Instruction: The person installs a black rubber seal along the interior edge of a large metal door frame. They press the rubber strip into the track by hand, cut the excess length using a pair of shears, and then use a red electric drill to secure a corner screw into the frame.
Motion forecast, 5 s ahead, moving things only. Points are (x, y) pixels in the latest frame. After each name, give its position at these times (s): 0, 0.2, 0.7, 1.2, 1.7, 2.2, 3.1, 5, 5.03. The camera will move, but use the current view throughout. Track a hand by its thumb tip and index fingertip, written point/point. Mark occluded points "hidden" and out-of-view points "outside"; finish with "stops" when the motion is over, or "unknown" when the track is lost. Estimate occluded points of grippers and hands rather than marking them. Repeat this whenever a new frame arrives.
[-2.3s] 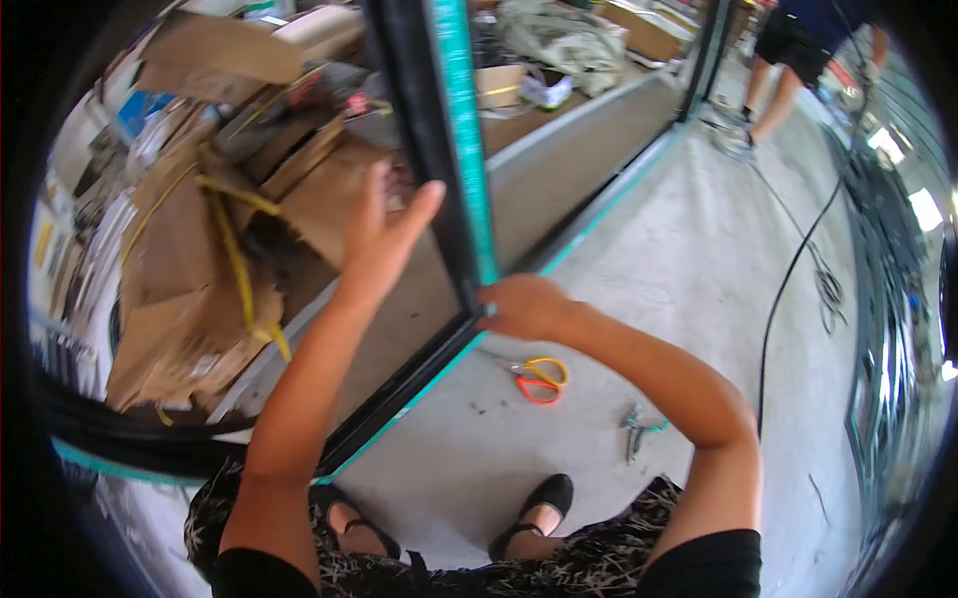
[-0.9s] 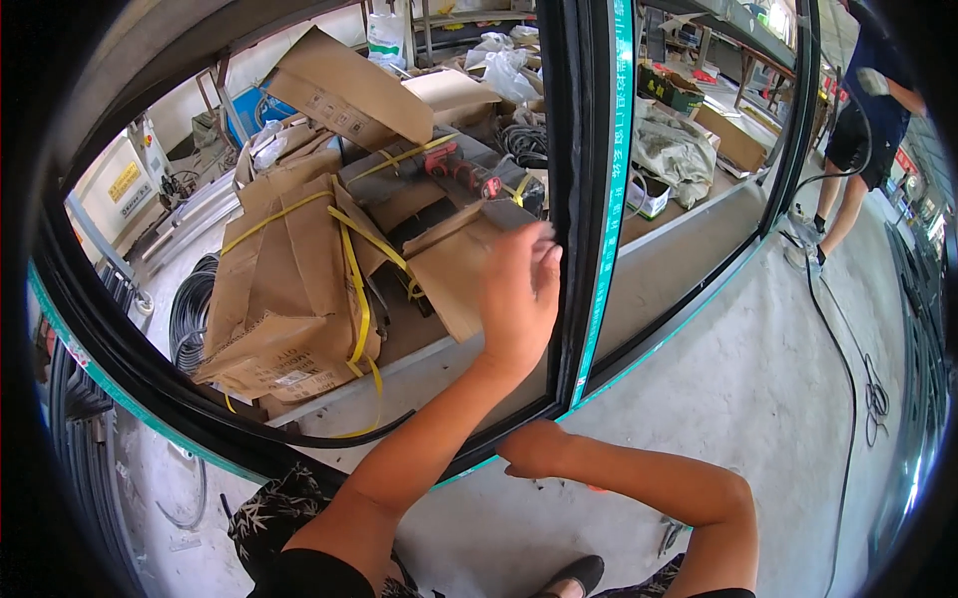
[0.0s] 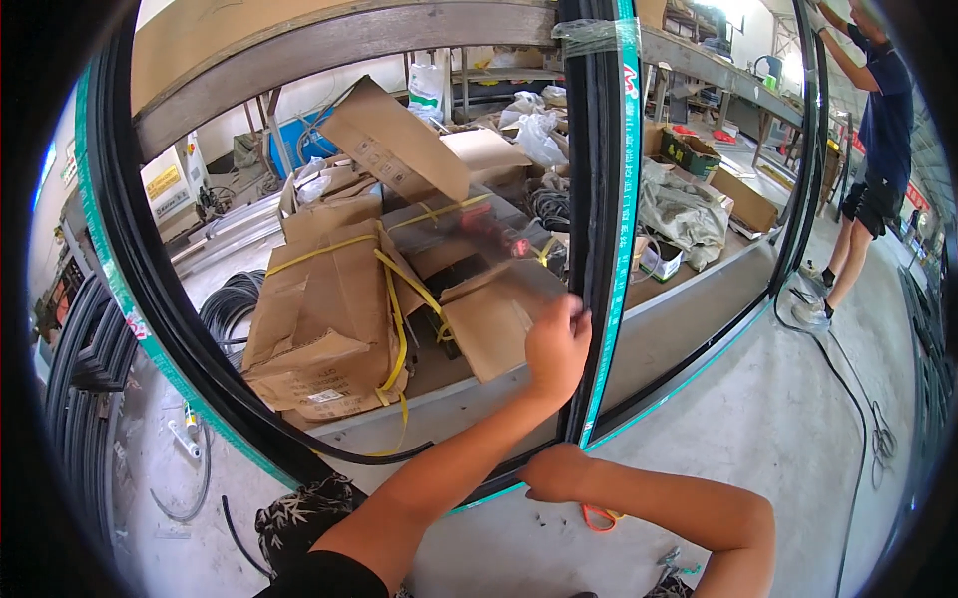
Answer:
black rubber seal strip: (262, 411) (262, 411) (285, 437) (297, 468) (303, 492) (336, 484) (313, 499) stops
left hand: (584, 317)/(578, 310) (567, 375)/(561, 363) (398, 505)/(411, 485) (414, 583)/(407, 576) (374, 578)/(371, 571) (365, 572)/(367, 566) (359, 543)/(360, 540) stops
right hand: (535, 498)/(535, 487) (520, 495)/(524, 488) (397, 474)/(402, 463) (388, 510)/(391, 499) (372, 533)/(381, 531) (365, 508)/(363, 501) (501, 513)/(505, 511) (602, 520)/(604, 497) (604, 519)/(606, 496)

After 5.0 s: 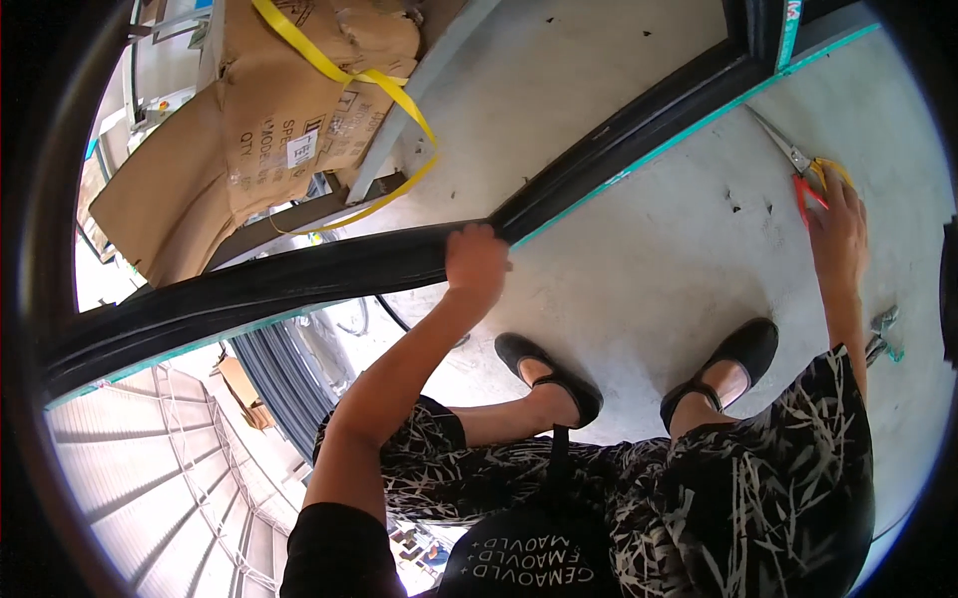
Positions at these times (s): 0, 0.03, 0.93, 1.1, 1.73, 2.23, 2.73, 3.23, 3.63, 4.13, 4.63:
black rubber seal strip: (397, 269) (402, 266) (405, 292) (408, 293) (404, 300) (394, 301) (363, 308) (379, 299) (372, 302) (384, 303) (378, 262)
shears with red and yellow handles: (804, 167) (812, 170) (692, 277) (681, 283) (669, 284) (671, 286) (720, 273) (688, 276) (681, 279) (746, 241) (728, 222)
left hand: (498, 267)/(493, 260) (501, 267)/(495, 258) (597, 220)/(590, 198) (610, 217)/(603, 191) (610, 231)/(608, 211) (615, 235)/(615, 224) (597, 251)/(609, 236) (594, 282)/(605, 268) (585, 291)/(601, 274) (585, 296)/(603, 272) (486, 320)/(489, 314)
right hand: (821, 213)/(827, 171) (825, 213)/(829, 170) (675, 331)/(671, 261) (655, 327)/(658, 254) (640, 324)/(655, 272) (650, 322)/(655, 278) (690, 317)/(707, 249) (686, 332)/(683, 248) (679, 337)/(675, 254) (738, 264)/(750, 231) (718, 275)/(720, 239)

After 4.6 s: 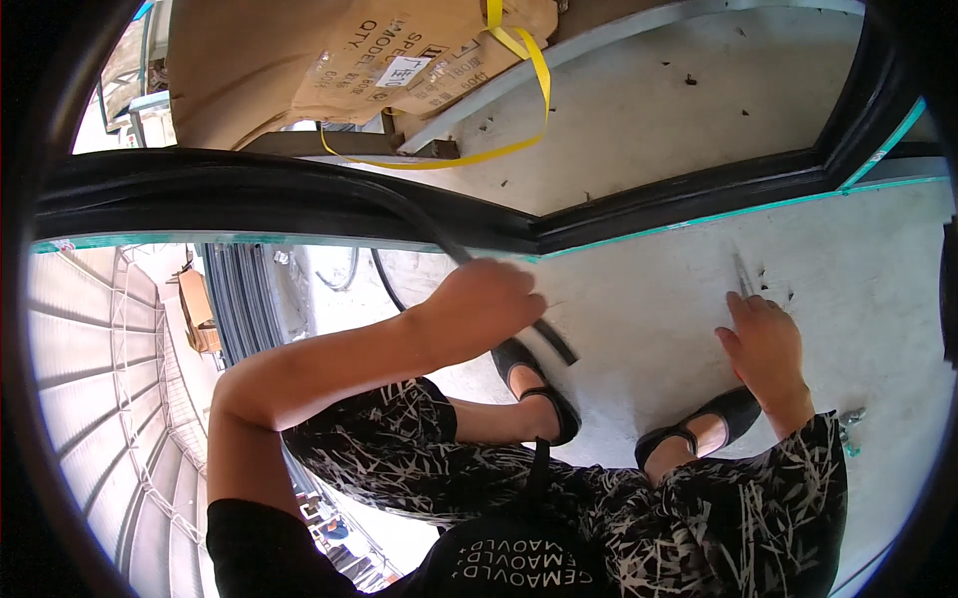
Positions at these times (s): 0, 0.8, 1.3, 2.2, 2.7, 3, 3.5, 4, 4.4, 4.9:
black rubber seal strip: (419, 221) (392, 210) (378, 210) (332, 195) (360, 189) (357, 200) (354, 217) (350, 213) (347, 218) (360, 237)
shears with red and yellow handles: (747, 292) (756, 326) stops
left hand: (513, 315)/(518, 310) (493, 241)/(494, 238) (496, 249)/(495, 248) (464, 240)/(466, 239) (483, 247)/(483, 238) (483, 248)/(483, 238) (484, 251)/(483, 245) (482, 251)/(479, 249) (487, 251)/(481, 247) (499, 258)/(495, 254)
right hand: (726, 334)/(737, 304) (688, 363)/(702, 350) (685, 363)/(696, 346) (562, 347)/(567, 345) (512, 245)/(490, 266) (512, 240)/(486, 249) (502, 249)/(483, 247) (490, 246)/(478, 249) (501, 249)/(479, 250) (504, 246)/(485, 246)

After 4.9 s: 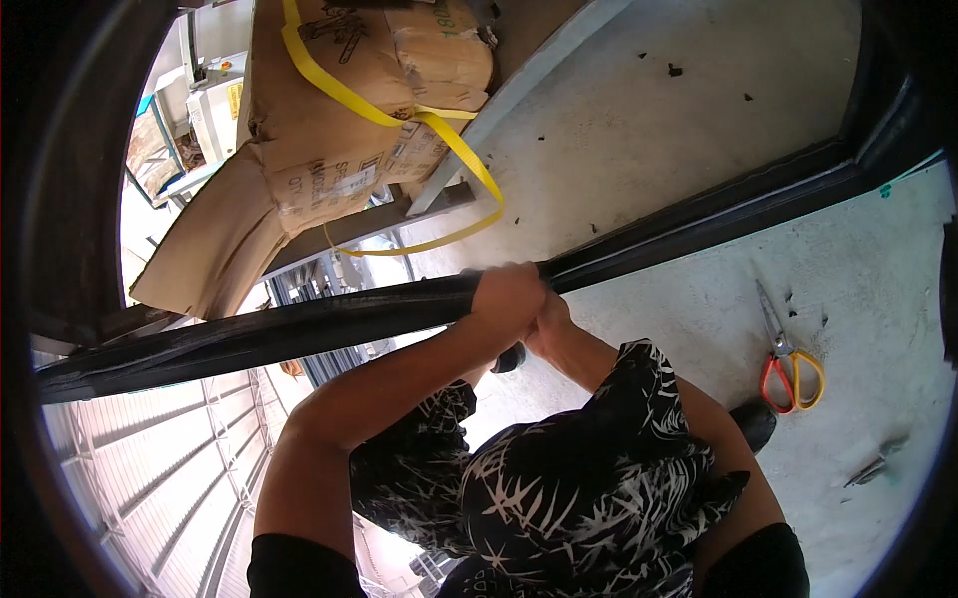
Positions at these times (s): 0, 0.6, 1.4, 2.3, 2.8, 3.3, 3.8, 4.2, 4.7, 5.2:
black rubber seal strip: (397, 299) (407, 291) (418, 274) (428, 270) (420, 273) (427, 274) (430, 279) (365, 283) (353, 285) (358, 258)
left hand: (524, 297)/(521, 293) (526, 290)/(525, 288) (521, 295)/(520, 295) (541, 283)/(542, 284) (541, 286)/(542, 286) (540, 282)/(542, 281) (549, 279)/(550, 279) (467, 305)/(466, 302) (445, 302)/(446, 300) (455, 287)/(457, 286)
right hand: (532, 279)/(515, 281) (561, 288)/(561, 291) (565, 272)/(566, 270) (584, 301)/(584, 291) (578, 286)/(561, 266) (606, 302)/(588, 276) (582, 320)/(578, 300) (572, 321)/(568, 306) (566, 342)/(566, 331) (605, 328)/(609, 321)

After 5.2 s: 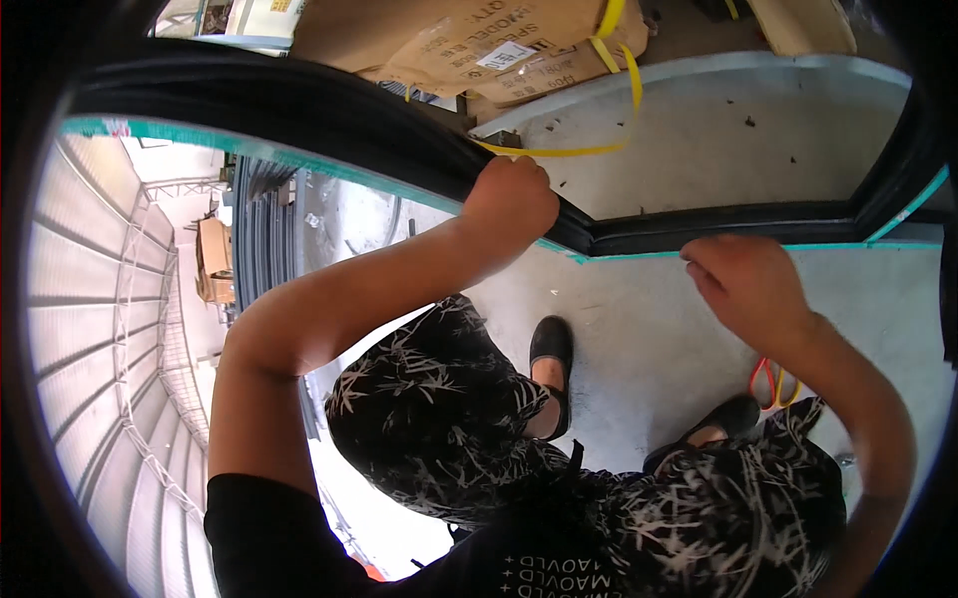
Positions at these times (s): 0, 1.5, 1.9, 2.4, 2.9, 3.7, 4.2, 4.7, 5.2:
black rubber seal strip: (434, 142) (273, 81) (274, 80) (265, 82) (260, 78) (228, 77) (197, 64) (164, 73) (162, 78)
left hand: (524, 213)/(525, 212) (209, 75)/(182, 101) (216, 78)/(198, 98) (213, 82)/(199, 96) (211, 80)/(199, 101) (181, 80)/(157, 118) (169, 70)/(145, 112) (126, 76)/(113, 110) unknown
right hand: (699, 271)/(702, 266) (367, 120)/(314, 85) (350, 119)/(304, 94) (346, 130)/(289, 107) (344, 117)/(296, 97) (309, 102)/(269, 70) (247, 129)/(205, 96) (205, 117)/(173, 89) (186, 133)/(166, 105)

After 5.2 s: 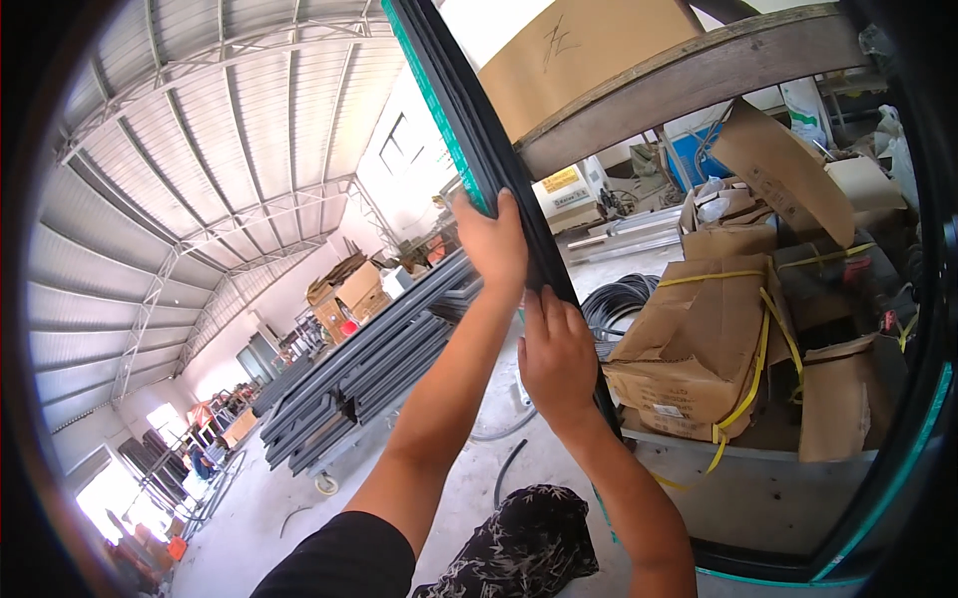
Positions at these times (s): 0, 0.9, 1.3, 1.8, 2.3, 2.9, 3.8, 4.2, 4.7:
black rubber seal strip: (539, 269) (539, 291) (534, 291) (537, 297) (533, 292) (533, 291) (538, 278) (553, 325) (567, 332)
left hand: (506, 190)/(471, 193) (492, 211)/(463, 211) (489, 229)/(458, 225) (496, 239)/(466, 238) (505, 250)/(475, 249) (509, 268)/(479, 263) (515, 257)/(477, 254) (533, 299)/(505, 296) (541, 297)/(523, 295)
right hand: (533, 323)/(537, 297) (512, 335)/(523, 307) (507, 339)/(520, 312) (498, 347)/(518, 314) (514, 329)/(520, 308) (517, 324)/(529, 300) (533, 320)/(537, 301) (565, 348)/(572, 332) (575, 365)/(578, 343)

